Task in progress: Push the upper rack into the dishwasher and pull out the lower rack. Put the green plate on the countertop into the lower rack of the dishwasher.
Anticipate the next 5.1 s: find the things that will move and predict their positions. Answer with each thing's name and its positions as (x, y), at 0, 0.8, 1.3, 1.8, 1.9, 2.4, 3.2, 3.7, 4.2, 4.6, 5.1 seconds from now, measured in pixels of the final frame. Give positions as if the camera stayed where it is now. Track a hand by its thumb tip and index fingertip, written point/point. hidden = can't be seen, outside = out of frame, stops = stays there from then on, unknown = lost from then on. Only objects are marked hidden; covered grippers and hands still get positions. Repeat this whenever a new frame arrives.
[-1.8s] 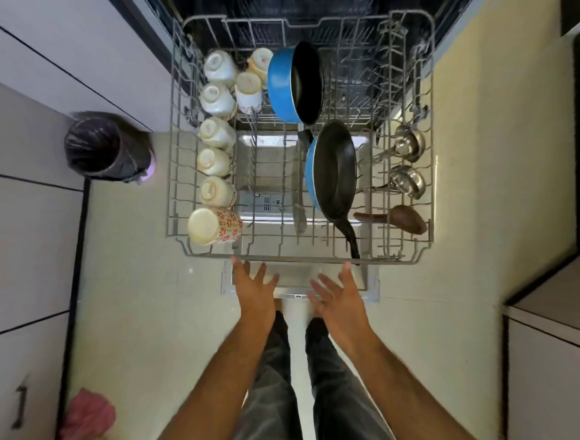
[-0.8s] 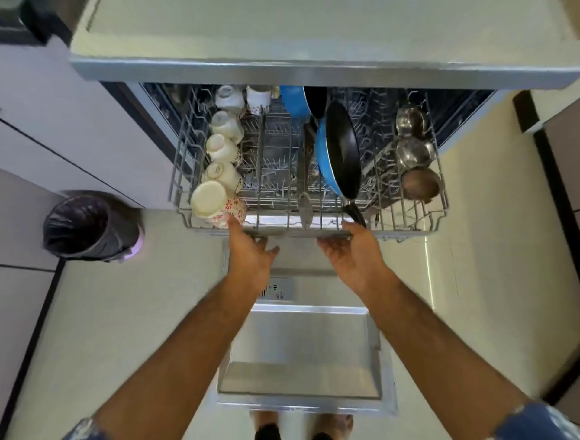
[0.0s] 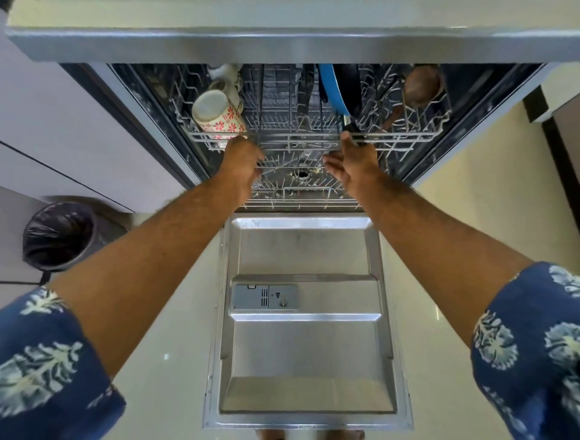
upper wire dishwasher rack: (308, 95) (317, 137) stops
lower wire dishwasher rack: (299, 177) (299, 177) (303, 190) (304, 229) (305, 237) (305, 261) (298, 269) stops
left hand: (261, 161)/(262, 142) (282, 212)/(285, 183) (287, 218)/(290, 218) (283, 299)/(289, 299) (283, 312)/(289, 312) (286, 349)/(291, 351) (291, 379)/(290, 363) outside/(235, 371) unknown
right hand: (340, 135)/(340, 139) (320, 204)/(321, 177) (321, 218)/(315, 218) (323, 305)/(320, 306) (325, 319)/(320, 318) (323, 351)/(320, 358) (323, 372)/(319, 357) outside/(319, 357) outside unknown

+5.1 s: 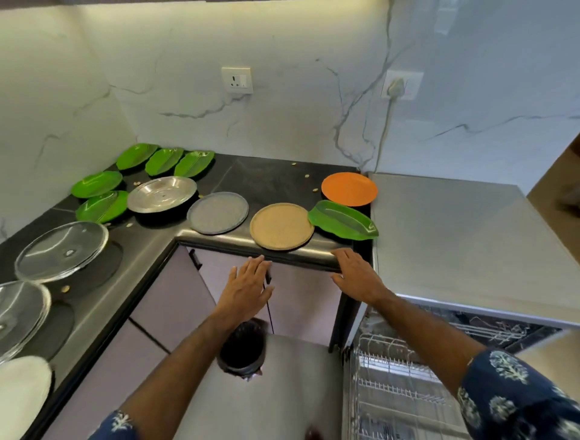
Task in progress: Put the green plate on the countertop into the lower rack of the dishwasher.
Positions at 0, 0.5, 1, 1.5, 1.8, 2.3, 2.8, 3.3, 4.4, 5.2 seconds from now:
green leaf-shaped plate: (343, 220) (341, 216) (337, 218) (414, 286) (440, 395) (391, 373) (366, 367) (367, 367) (371, 367) (362, 361)
left hand: (272, 285)/(267, 260) (294, 228)/(295, 218) (326, 202)/(331, 195) (393, 281)/(398, 271) (410, 387)/(418, 374) (395, 372)/(390, 371) (364, 360)/(361, 350) (367, 361)/(363, 341) (357, 371)/(362, 353) (294, 317)/(300, 291)
right hand: (332, 275)/(334, 255) (343, 243)/(340, 235) (355, 232)/(352, 231) (455, 296)/(469, 300) (427, 424)/(432, 422) (393, 406)/(398, 390) (360, 392)/(370, 375) (361, 390)/(367, 377) (359, 391)/(378, 380) (301, 327)/(314, 302)

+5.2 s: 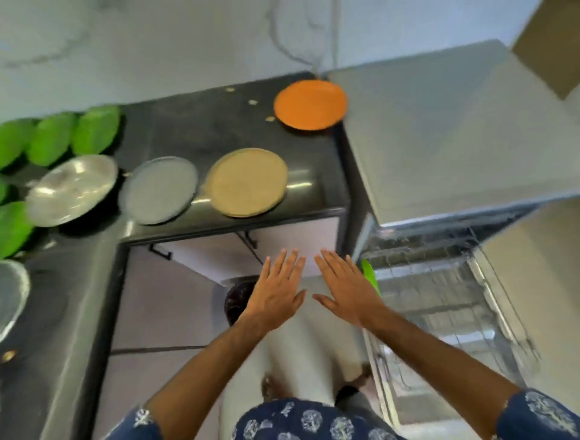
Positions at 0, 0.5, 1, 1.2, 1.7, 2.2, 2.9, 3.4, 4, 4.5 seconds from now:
green leaf-shaped plate: (96, 130) (96, 130) (96, 130) (96, 130) (97, 128) (131, 116) (268, 185) (431, 327) (381, 283) (375, 280)
left hand: (305, 287)/(300, 255) (135, 241)/(120, 215) (106, 233)/(88, 217) (102, 231)/(78, 216) (102, 231)/(80, 216) (104, 230)/(83, 214) (246, 188)/(245, 168) (407, 311)/(403, 315) (379, 281)/(376, 271) (375, 277)/(368, 261)
right hand: (315, 295)/(320, 260) (172, 222)/(166, 192) (117, 160)/(111, 145) (113, 151)/(109, 140) (109, 135)/(116, 124) (153, 118)/(140, 114) (291, 205)/(289, 184) (449, 354)/(446, 332) (385, 313)/(391, 289) (383, 302)/(388, 283)

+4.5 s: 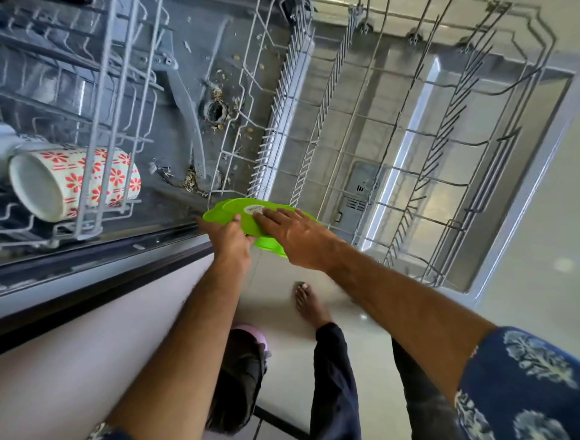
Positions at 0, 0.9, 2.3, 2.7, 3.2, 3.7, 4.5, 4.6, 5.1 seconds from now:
green leaf-shaped plate: (252, 218) (256, 213) (238, 223) stops
left hand: (243, 221)/(213, 213) (239, 231)/(226, 222) unknown
right hand: (287, 240)/(259, 210) (277, 230)/(262, 206) unknown

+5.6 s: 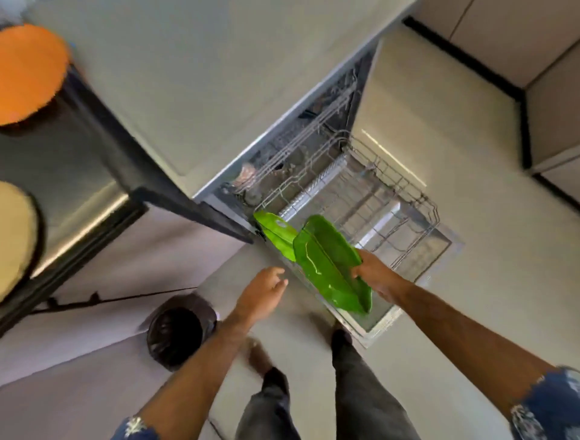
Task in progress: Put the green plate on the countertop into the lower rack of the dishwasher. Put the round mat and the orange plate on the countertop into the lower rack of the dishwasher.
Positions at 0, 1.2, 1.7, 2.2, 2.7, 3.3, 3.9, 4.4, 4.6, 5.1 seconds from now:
green leaf-shaped plate: (332, 264) (275, 224) (280, 225) (282, 225) (288, 232) stops
round tan mat: (15, 238) (15, 238) (15, 238) (15, 238) (15, 238) (15, 238) (15, 238) (63, 275) (111, 295) (253, 330)
left hand: (285, 282)/(282, 273) (268, 222)/(261, 216) (272, 226)/(267, 222) (278, 235)/(273, 219) (271, 292)/(254, 263) outside outside outside (23, 365)/(18, 346) (197, 318)/(203, 303)
right hand: (354, 279)/(340, 260) (293, 251)/(285, 228) (304, 244)/(295, 224) (304, 246)/(298, 224) (289, 278)/(284, 243) (53, 402)/(15, 359) (8, 318)/outside (102, 310)/(62, 320) (162, 351)/(119, 342) (281, 359)/(294, 329)

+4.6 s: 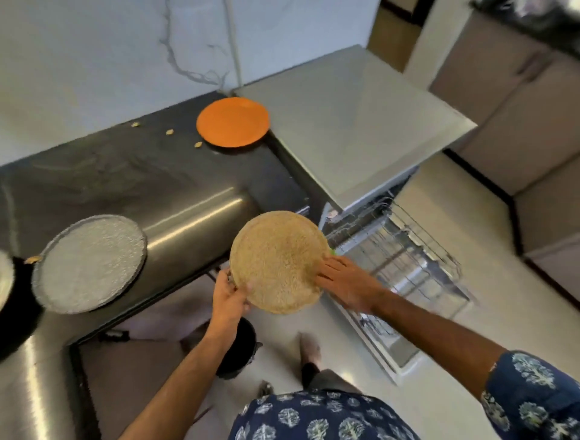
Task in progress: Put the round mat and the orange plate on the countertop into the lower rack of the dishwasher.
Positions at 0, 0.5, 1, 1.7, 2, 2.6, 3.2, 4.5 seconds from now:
round tan mat: (280, 261) (380, 295) (439, 254) (404, 215) (411, 206) (398, 214) stops
left hand: (252, 285)/(243, 274) (359, 275)/(368, 264) (407, 252)/(405, 236) (383, 245)/(375, 223) (383, 245)/(374, 221) (382, 244)/(373, 221) (387, 240)/(378, 218) (159, 302)/(115, 279)
right hand: (333, 293)/(312, 281) (418, 301)/(417, 291) (460, 260)/(454, 257) (420, 214)/(418, 210) (426, 205)/(423, 201) (409, 213)/(409, 207) (418, 219)/(425, 209) (233, 253)/(218, 230)

